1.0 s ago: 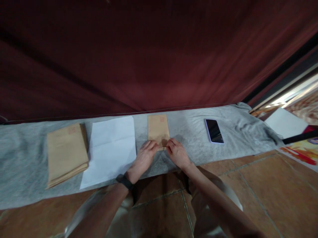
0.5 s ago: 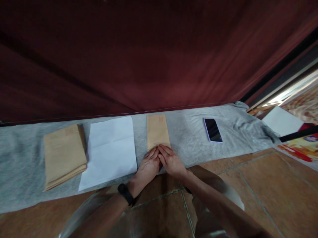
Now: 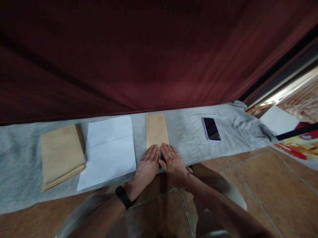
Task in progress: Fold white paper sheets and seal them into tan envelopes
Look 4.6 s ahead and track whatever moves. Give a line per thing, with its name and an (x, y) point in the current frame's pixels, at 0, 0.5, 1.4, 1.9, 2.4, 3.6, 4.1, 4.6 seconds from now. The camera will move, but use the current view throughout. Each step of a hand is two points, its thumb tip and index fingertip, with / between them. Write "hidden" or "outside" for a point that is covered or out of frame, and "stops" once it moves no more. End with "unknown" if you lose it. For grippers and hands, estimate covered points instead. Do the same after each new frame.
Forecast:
tan envelope: (157, 131) (157, 131) (156, 130) (159, 121) (164, 131) (159, 134) (159, 131) (159, 129)
left hand: (156, 160)/(159, 149) (154, 157)/(153, 149) (150, 147)/(147, 137) (161, 142)/(158, 134) (160, 146)/(158, 143) (152, 149)/(153, 144) (165, 150)/(167, 144) (169, 142)/(170, 133)
right hand: (160, 160)/(161, 148) (162, 158)/(165, 146) (159, 156)/(162, 145) (169, 141)/(165, 137) (162, 148)/(159, 151) (165, 162)/(166, 149) (162, 165)/(161, 152) (161, 170)/(162, 154)

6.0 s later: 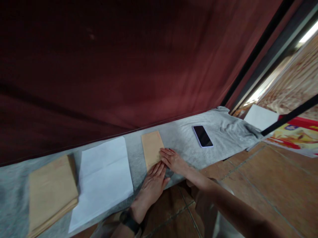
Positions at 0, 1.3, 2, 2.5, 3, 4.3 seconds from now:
tan envelope: (153, 149) (155, 150) (154, 150) (155, 150) (158, 149) (168, 148)
left hand: (169, 179)/(168, 167) (159, 181)/(160, 171) (158, 182)/(157, 171) (153, 175)/(153, 168) (154, 165)/(149, 158) (169, 162)/(164, 154)
right hand: (163, 159)/(159, 153) (170, 179)/(165, 168) (168, 176)/(165, 167) (169, 166)/(168, 162) (170, 158)/(174, 159) (202, 146)/(210, 133)

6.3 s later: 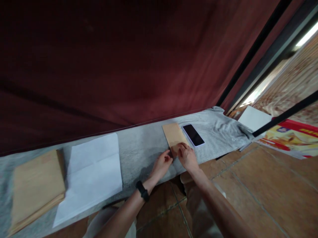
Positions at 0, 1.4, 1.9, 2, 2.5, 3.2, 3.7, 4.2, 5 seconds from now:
white paper sheet: (92, 175) (92, 175) (88, 177) (89, 177) (91, 173) (128, 152) (123, 148) (133, 155) (143, 154)
left hand: (172, 159)/(171, 151) (106, 167)/(100, 159) (106, 173)/(103, 161) (105, 173)/(104, 161) (89, 163)/(87, 161) (108, 148)/(107, 142) unknown
right hand: (180, 151)/(177, 146) (152, 157)/(148, 156) (117, 159)/(123, 155) (115, 160)/(122, 156) (119, 156)/(122, 158) (147, 138)/(147, 141) (128, 144)/(126, 147) (123, 161)/(119, 161) (159, 143)/(156, 139)

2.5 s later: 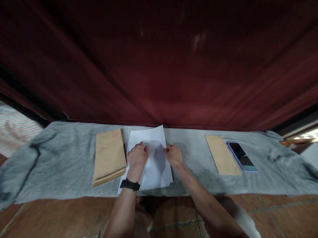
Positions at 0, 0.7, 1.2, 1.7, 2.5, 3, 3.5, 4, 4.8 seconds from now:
white paper sheet: (149, 157) (189, 151) (217, 151) (190, 156) (192, 157) (190, 160) (190, 159) (185, 157) (185, 157)
left hand: (146, 147)/(142, 145) (165, 140)/(162, 135) unknown
right hand: (166, 150)/(166, 152) (207, 144)/(203, 146) (210, 146)/(205, 149) (179, 157)/(175, 156) (208, 151)/(204, 146) (190, 158)/(189, 148) (189, 157)/(188, 148) (190, 155)/(188, 146) (187, 158)/(187, 149)

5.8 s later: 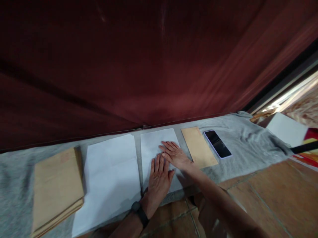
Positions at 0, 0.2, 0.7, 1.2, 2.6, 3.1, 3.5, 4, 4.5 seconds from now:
left hand: (171, 171)/(168, 158) (171, 171)/(168, 158) (165, 170)/(167, 157) (159, 150)/(157, 141) (168, 165)/(162, 154) (166, 167)/(162, 156) (166, 168)/(161, 156) (171, 160)/(166, 148) (168, 140)/(166, 132)
right hand: (164, 155)/(160, 148) (166, 146)/(165, 138) (164, 163)/(164, 151) (166, 165)/(165, 153) (168, 162)/(167, 151) (171, 159)/(170, 149) (170, 162)/(169, 152) stops

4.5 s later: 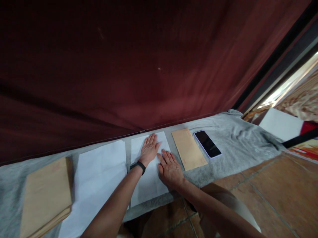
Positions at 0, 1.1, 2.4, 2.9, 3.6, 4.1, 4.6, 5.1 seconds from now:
white paper sheet: (151, 166) (151, 166) (151, 166) (151, 166) (151, 166) (151, 163) (150, 165) (149, 160)
left hand: (159, 143)/(157, 136) (153, 178)/(151, 163) (152, 177)/(151, 163) (151, 187)/(150, 173) (151, 196)/(160, 184) (143, 189)/(150, 188) (139, 192)/(144, 184) (136, 171)/(138, 172)
right hand: (159, 165)/(159, 154) (153, 173)/(151, 161) (155, 172)/(153, 160) (159, 173)/(157, 160) (161, 176)/(158, 163) (172, 188)/(162, 179) (172, 176)/(177, 180) (170, 160)/(172, 165)

